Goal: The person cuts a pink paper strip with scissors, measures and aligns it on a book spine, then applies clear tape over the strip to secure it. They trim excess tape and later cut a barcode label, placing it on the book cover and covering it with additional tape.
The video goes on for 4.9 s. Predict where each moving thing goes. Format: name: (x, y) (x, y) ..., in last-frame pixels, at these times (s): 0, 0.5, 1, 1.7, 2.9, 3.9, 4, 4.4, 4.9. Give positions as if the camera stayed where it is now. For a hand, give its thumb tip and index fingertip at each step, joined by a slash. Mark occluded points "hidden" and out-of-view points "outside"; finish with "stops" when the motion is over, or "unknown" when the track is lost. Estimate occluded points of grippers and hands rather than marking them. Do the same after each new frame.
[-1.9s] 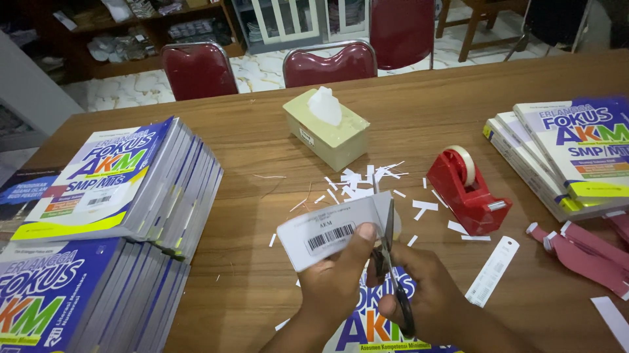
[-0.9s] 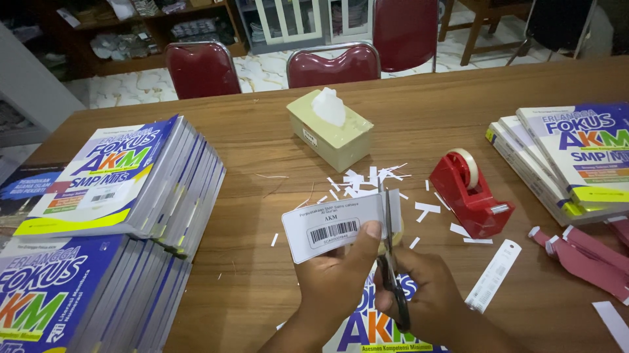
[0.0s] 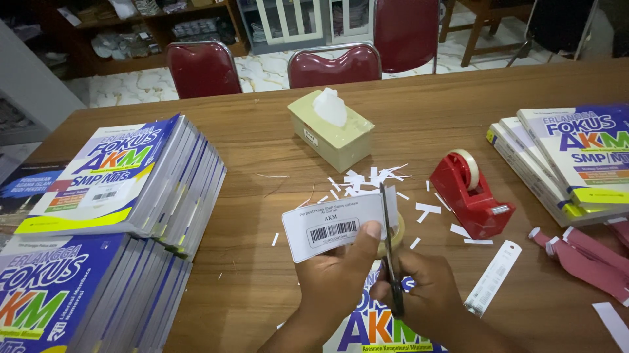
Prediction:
white barcode label: (336, 226) (360, 228) (343, 233) (333, 226) (413, 343) outside outside stops
black-handled scissors: (389, 251) (478, 215) (425, 225) (391, 252) (463, 263) (454, 252) stops
left hand: (369, 233)/(368, 222) (387, 245)/(386, 228) (386, 238)/(392, 237) (380, 233)/(379, 238) outside/(397, 327) outside/(355, 312) outside/(358, 317) outside outside
right hand: (370, 292)/(384, 291) (416, 251)/(415, 235) (386, 267)/(393, 252) (379, 300)/(384, 281) (485, 290)/(485, 277) outside outside outside outside

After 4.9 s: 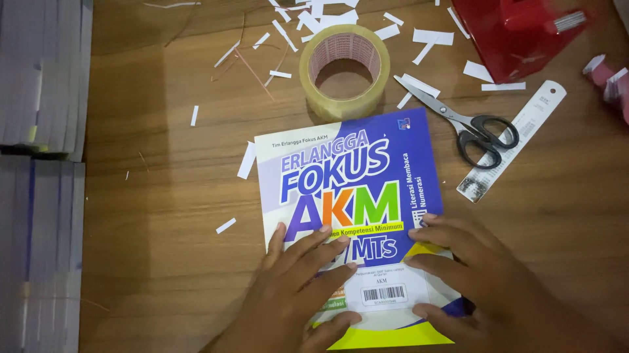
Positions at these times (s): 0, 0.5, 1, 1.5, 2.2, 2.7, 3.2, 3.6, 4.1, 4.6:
roll of clear packing tape: (345, 74) (345, 74) (345, 74) (345, 74) (345, 74) (364, 59) (389, 148) (410, 225) outside outside
left hand: (357, 324)/(352, 277) (354, 325)/(353, 279) (354, 323)/(352, 273) (357, 342)/(348, 268) (350, 253)/(342, 198) (354, 237)/(338, 173) (363, 305)/(296, 194) outside outside outside
right hand: (421, 317)/(411, 272) (415, 317)/(407, 275) (415, 316)/(407, 273) (418, 329)/(409, 263) (412, 166)/(409, 117) (393, 109)/(377, 88) (423, 236)/(421, 202) (431, 329)/(451, 291) outside outside/(416, 346)

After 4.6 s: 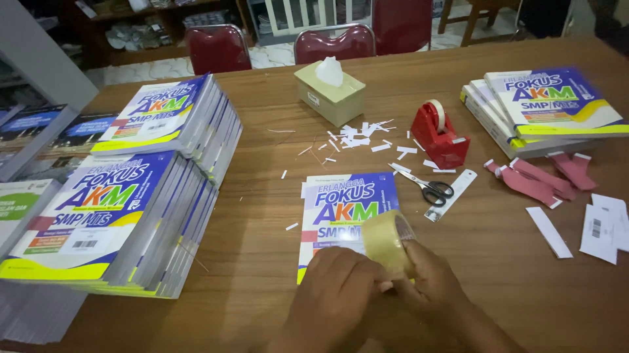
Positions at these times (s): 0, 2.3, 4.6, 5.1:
roll of clear packing tape: (390, 245) hidden hidden (411, 235)
left hand: (379, 285)/(380, 278) (350, 240)/(349, 241) (346, 234)/(339, 224) (347, 240)/(339, 231)

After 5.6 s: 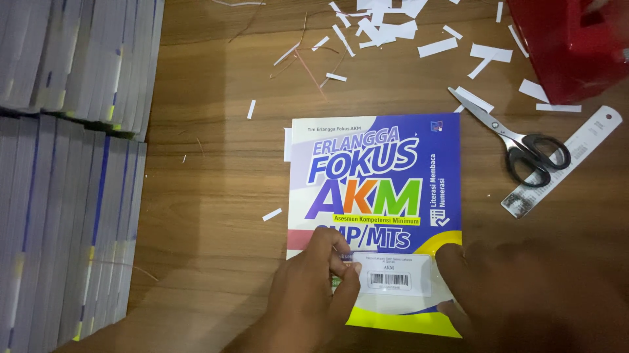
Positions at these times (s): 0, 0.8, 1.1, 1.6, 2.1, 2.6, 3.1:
roll of clear packing tape: (454, 284) (452, 282) (478, 289) (542, 312) stops
left hand: (356, 274)/(346, 256) (357, 273)/(360, 263) (354, 283)/(360, 264) (345, 287)/(354, 275) (343, 291)/(343, 284) (355, 292)/(360, 268) outside/(438, 298)
right hand: (450, 315)/(463, 280) (445, 312)/(466, 277) (449, 342)/(469, 235) (347, 348)/(337, 296) (333, 287)/(375, 192) (390, 297)/(434, 195) (606, 255)/(617, 215)

